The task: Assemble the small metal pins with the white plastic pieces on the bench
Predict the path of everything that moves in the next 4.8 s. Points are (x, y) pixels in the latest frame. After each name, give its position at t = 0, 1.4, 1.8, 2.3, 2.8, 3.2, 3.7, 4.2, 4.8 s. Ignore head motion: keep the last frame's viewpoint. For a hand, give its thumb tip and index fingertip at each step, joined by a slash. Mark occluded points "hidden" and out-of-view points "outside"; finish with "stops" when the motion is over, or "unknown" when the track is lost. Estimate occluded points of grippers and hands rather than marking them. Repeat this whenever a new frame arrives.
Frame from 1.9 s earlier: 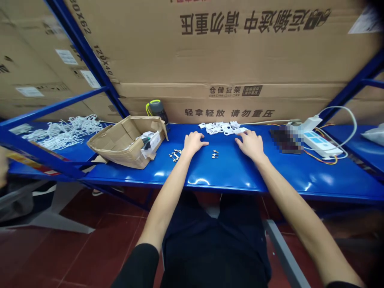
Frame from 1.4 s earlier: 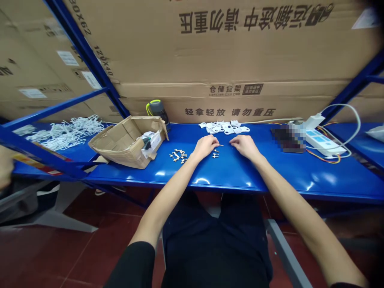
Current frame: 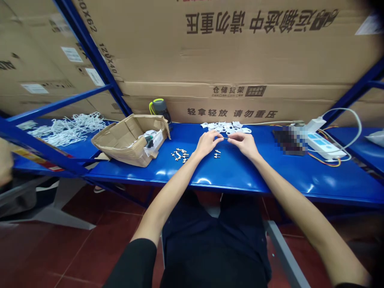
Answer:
small brass pin: (224, 138) (225, 139) (226, 139) (224, 138) (223, 142) (219, 145) (219, 145) (218, 146) (218, 150)
left hand: (223, 138)/(223, 140) (224, 139)/(225, 139) (225, 139)/(226, 140) (224, 138)/(224, 139) (222, 142)/(222, 142) (218, 143)/(219, 144) (218, 144)/(219, 144) (217, 146)/(218, 146) (216, 150)/(216, 149)
right hand: (227, 140)/(228, 138) (226, 138)/(229, 140) (226, 138)/(229, 140) (226, 138)/(226, 139) (225, 142)/(225, 143) (219, 150)/(219, 150) (219, 151)/(219, 152) (219, 151)/(219, 153) (222, 149)/(221, 150)

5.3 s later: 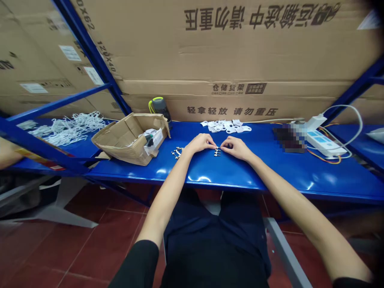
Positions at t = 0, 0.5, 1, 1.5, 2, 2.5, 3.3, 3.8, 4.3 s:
small brass pin: (218, 148) (218, 148) (206, 150) stops
small brass pin: (217, 155) (217, 155) (217, 155) (217, 155) (217, 155) (217, 155) (206, 153) (206, 155) (211, 158)
left hand: (216, 148)/(217, 147) (213, 146)/(217, 145) (209, 159)/(210, 151) (210, 167)/(210, 157) (210, 166)/(210, 158) (210, 166)/(210, 158) (205, 159)/(204, 147) (205, 160)/(207, 153) (204, 161)/(206, 155)
right hand: (221, 148)/(221, 149) (221, 148)/(221, 149) (231, 156)/(228, 148) (228, 165)/(230, 153) unknown

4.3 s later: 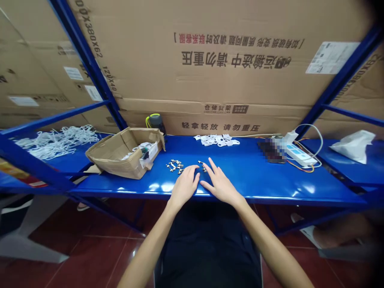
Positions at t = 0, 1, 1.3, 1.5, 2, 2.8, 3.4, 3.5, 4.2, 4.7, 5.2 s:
small brass pin: (204, 170) (204, 170) (204, 170) (204, 170) (204, 170) (204, 168) (206, 178) (204, 177) (200, 152) (207, 155) (207, 155)
left hand: (199, 173)/(201, 167) (206, 179)/(208, 179) (205, 180)/(207, 181) (207, 182)/(207, 183) (206, 182)/(207, 184) (200, 176)/(206, 170) (207, 178)/(206, 178) (204, 176)/(204, 177) (200, 151)/(200, 151) (204, 154)/(205, 154) (201, 166)/(201, 165)
right hand: (202, 181)/(203, 164) (208, 179)/(207, 179) (207, 181)/(207, 183) (208, 183)/(208, 185) (211, 181)/(211, 182) (210, 177)/(202, 170) (215, 172)/(211, 173) stops

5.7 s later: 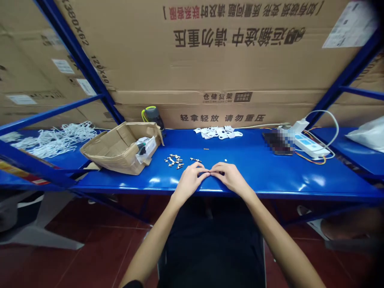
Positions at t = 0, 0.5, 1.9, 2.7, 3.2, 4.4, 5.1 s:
small brass pin: (197, 161) (197, 161) (197, 161) (198, 164) (203, 168) (203, 170) (204, 175)
small brass pin: (210, 172) (208, 172) (201, 174) stops
small white plastic ring: (226, 160) (226, 160) (226, 160) (226, 160) (226, 160) (229, 148) (237, 155)
left hand: (209, 173)/(211, 173) (205, 172)/(206, 174) (201, 170)/(203, 172) (200, 166)/(203, 164) (200, 168)/(201, 171) (201, 169)/(202, 171) (202, 173)/(204, 176)
right hand: (211, 172)/(208, 175) (212, 171)/(210, 173) (203, 175)/(203, 176) (207, 165)/(205, 165) (216, 168)/(214, 168) (231, 160)/(227, 156) (229, 172)/(235, 151)

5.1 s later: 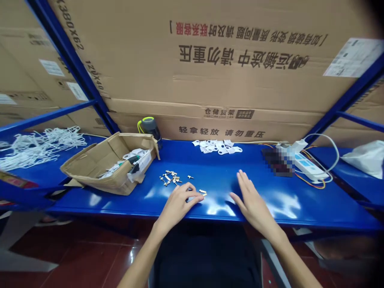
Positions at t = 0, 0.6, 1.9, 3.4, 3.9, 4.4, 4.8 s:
small brass pin: (190, 177) (190, 177) (205, 190) (204, 194) (204, 194) (204, 194) hidden
small brass pin: hidden hidden hidden (179, 181) (205, 186) (205, 190) (207, 190)
small white plastic ring: (238, 178) (244, 184) stops
left hand: (202, 197)/(203, 199) (204, 201)/(204, 197) (205, 189)/(205, 191) (178, 183)/(180, 180) (204, 187)/(205, 186) (205, 189)/(206, 189) (207, 190)/(208, 192)
right hand: (231, 195)/(237, 173) (190, 178)/(189, 175) (209, 191)/(206, 191) (235, 181)/(231, 179) (222, 188)/(217, 183) (210, 190)/(209, 191) (209, 192)/(206, 187)

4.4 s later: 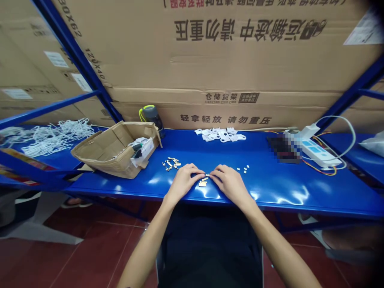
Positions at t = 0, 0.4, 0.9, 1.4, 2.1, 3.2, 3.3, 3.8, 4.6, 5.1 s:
bunch of brass pins: hidden hidden hidden hidden (203, 182) (200, 181) (202, 181) (198, 150) stops
left hand: (206, 174)/(207, 175) (207, 175)/(208, 177) (200, 172)/(201, 174) (206, 173)/(206, 176) (191, 169)/(192, 171) (200, 170)/(203, 162) (201, 169)/(205, 166) (196, 169)/(199, 170) (195, 173)/(197, 175) (196, 168)/(197, 170)
right hand: (210, 175)/(210, 176) (209, 177)/(207, 172) (226, 169)/(223, 169) (213, 177)/(212, 175) (205, 175)/(203, 177) (202, 183)/(197, 182) (203, 182)/(198, 182) (198, 151)/(196, 152) (206, 171)/(202, 168) (215, 172)/(214, 172)

